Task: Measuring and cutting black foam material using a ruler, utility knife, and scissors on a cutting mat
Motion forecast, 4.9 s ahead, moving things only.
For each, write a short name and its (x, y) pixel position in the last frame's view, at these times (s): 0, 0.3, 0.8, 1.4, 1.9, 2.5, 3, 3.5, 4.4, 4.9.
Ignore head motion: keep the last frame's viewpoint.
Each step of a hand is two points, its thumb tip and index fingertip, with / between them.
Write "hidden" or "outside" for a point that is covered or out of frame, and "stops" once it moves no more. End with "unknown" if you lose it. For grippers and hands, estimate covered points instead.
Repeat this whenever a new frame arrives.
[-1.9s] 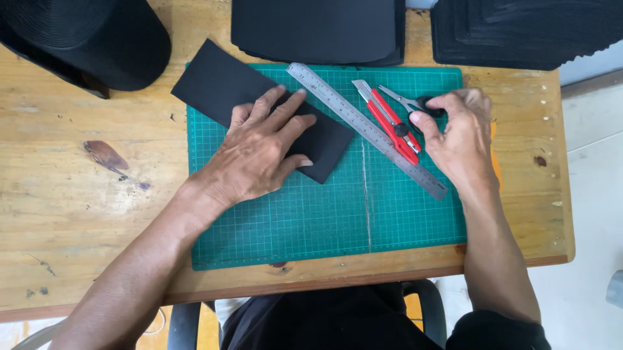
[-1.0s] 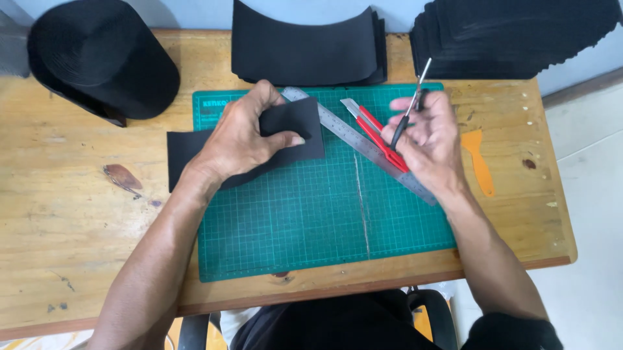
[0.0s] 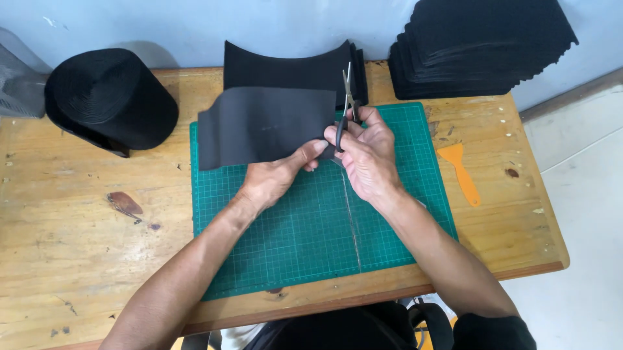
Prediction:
black rectangular foam sheet: (267, 125) (228, 101) (211, 95) (212, 103) (214, 106) (212, 108) (216, 110) (226, 110) (235, 112) (244, 115)
black-handled scissors: (348, 104) (355, 108) (323, 145) (319, 148) (318, 149) (318, 150) (319, 150) (320, 147) (323, 147) (325, 143)
left hand: (323, 143)/(318, 150) (295, 92)/(296, 96) (287, 97)/(282, 96) (293, 103)/(285, 102) (297, 104)/(288, 106) (299, 100)/(290, 113) (300, 107)/(292, 111) (302, 112)/(292, 111) (305, 112)/(298, 118) (324, 106)/(304, 124)
right hand: (329, 129)/(347, 116) (337, 125)/(340, 122) (318, 167)/(325, 182) (314, 168)/(315, 181) (313, 171)/(319, 184) (313, 173)/(318, 185) (310, 172)/(315, 186) (312, 168)/(318, 183) (317, 167)/(319, 179) (314, 165)/(320, 177)

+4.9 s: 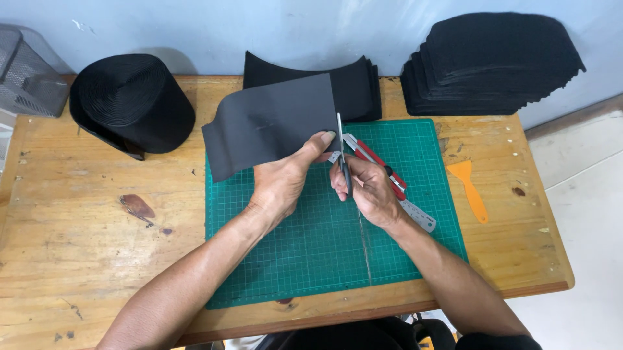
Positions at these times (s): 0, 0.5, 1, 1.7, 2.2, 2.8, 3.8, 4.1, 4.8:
black rectangular foam sheet: (268, 124) (267, 124) (265, 123) (246, 121) (249, 123) (252, 123) (261, 126) (266, 127) (280, 142)
black-handled scissors: (344, 156) (342, 158) (342, 155) (335, 163) (339, 161) (340, 163) (342, 162) (342, 159) (388, 137)
left hand: (349, 120)/(324, 136) (339, 124)/(326, 138) (346, 120)/(321, 135) (315, 123)/(309, 121) (319, 123)/(312, 120) (321, 127)/(313, 122) (330, 132)/(322, 131) (337, 130)/(326, 137) (345, 151)/(332, 141)
right hand: (333, 177)/(337, 188) (332, 181)/(336, 190) (332, 178)/(335, 190) (327, 183)/(331, 194) (330, 183)/(335, 195) (330, 186)/(335, 198) (333, 184)/(334, 195) (331, 180)/(335, 194) (361, 148)/(362, 147)

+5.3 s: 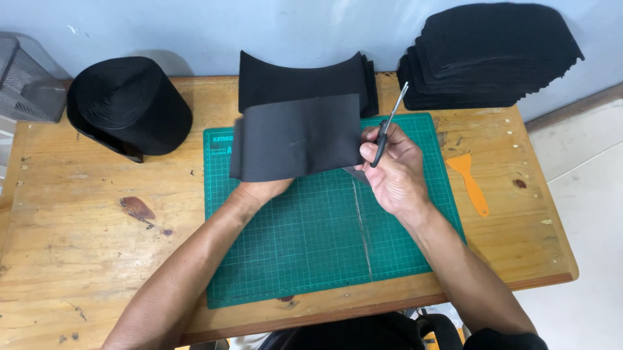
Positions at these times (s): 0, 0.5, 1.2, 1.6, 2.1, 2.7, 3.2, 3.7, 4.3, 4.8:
black rectangular foam sheet: (291, 138) (272, 196) (239, 182) (251, 184) (249, 188) (255, 191) (254, 195) (272, 193) (280, 180) (278, 179)
black-handled scissors: (387, 124) (357, 146) (340, 166) (334, 171) (340, 169) (337, 175) (350, 155) (342, 168) (358, 148) (346, 169)
left hand: (332, 132)/(330, 123) (323, 162)/(322, 151) (289, 138)/(282, 126) (301, 145)/(296, 131) (299, 134)/(293, 133) (302, 147)/(297, 148) (291, 136)/(296, 146) (305, 145)/(306, 148) (303, 119)/(310, 130) (296, 117)/(305, 130)
right hand: (361, 146)/(371, 137) (338, 163)/(350, 153) (338, 187)/(341, 194) (330, 194)/(337, 196) (337, 188)/(341, 196) (328, 195)/(341, 199) (343, 175)/(340, 183) (325, 184)/(343, 166) (347, 170)/(350, 169) (339, 190)/(342, 195)

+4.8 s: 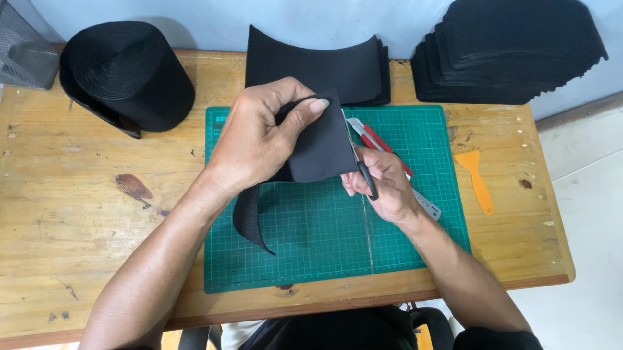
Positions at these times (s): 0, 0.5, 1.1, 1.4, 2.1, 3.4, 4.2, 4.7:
left hand: (312, 99)/(321, 115) (315, 102)/(322, 117) (318, 109)/(325, 122) (320, 114)/(327, 128) (320, 118)/(325, 135) (323, 104)/(321, 114) (327, 109)/(321, 122) (322, 109)/(321, 114)

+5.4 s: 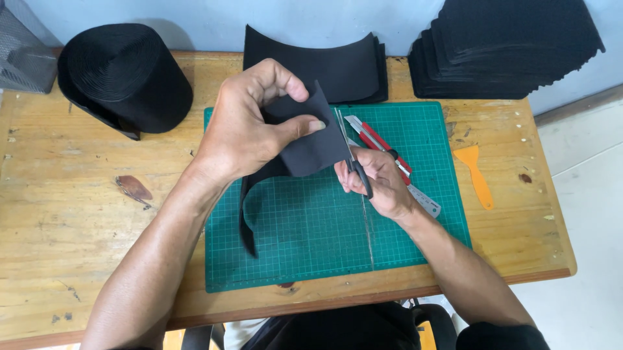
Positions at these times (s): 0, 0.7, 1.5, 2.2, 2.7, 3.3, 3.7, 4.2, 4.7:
black rectangular foam sheet: (278, 161) (279, 167) (280, 168) (281, 170) (285, 172) (296, 187) (290, 203) (296, 164) (276, 179)
black-handled scissors: (351, 156) (348, 157) (351, 156) (349, 162) (347, 161) (375, 134) (402, 119) (390, 112) (356, 130)
left hand: (321, 122)/(301, 98) (323, 133)/(306, 109) (325, 131)/(305, 110) (325, 124)/(307, 114) (327, 126)/(308, 122) (325, 143)/(330, 137) (332, 150)/(332, 140) (288, 148)/(294, 137) (345, 189)/(342, 162)
right hand: (347, 176)/(343, 184) (341, 176)/(348, 188) (343, 176)/(348, 184) (338, 178)/(353, 185) (339, 186)/(348, 186) (347, 156)/(361, 132) (373, 129)/(387, 120) (366, 133)/(391, 119) (339, 154)/(360, 136)

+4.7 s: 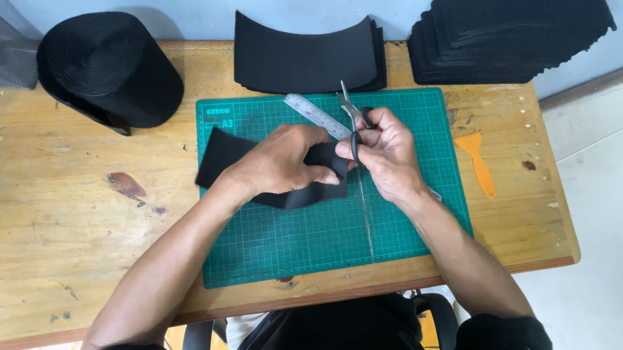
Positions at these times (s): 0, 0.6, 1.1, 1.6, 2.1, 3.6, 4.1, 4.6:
black rectangular foam sheet: (272, 172) (263, 159) (264, 161) (261, 183) (303, 143) (301, 96) (248, 43) (257, 56)
black-handled scissors: (353, 119) (353, 136) (345, 153) (363, 123) (389, 104) (385, 104) (372, 126) (349, 148)
left hand: (342, 181)/(339, 153) (307, 120)/(297, 115) (314, 130)/(302, 123) (326, 175)/(321, 164) (308, 97)/(275, 99) (351, 137)/(334, 107) (305, 85)/(275, 58) (305, 92)/(283, 75)
right hand: (335, 144)/(357, 125) (346, 157)/(348, 162) (332, 169)/(339, 174) (346, 144)/(344, 134) (367, 125)/(383, 111) (360, 125)/(386, 110) (360, 148)/(359, 150) (343, 172)/(348, 179)

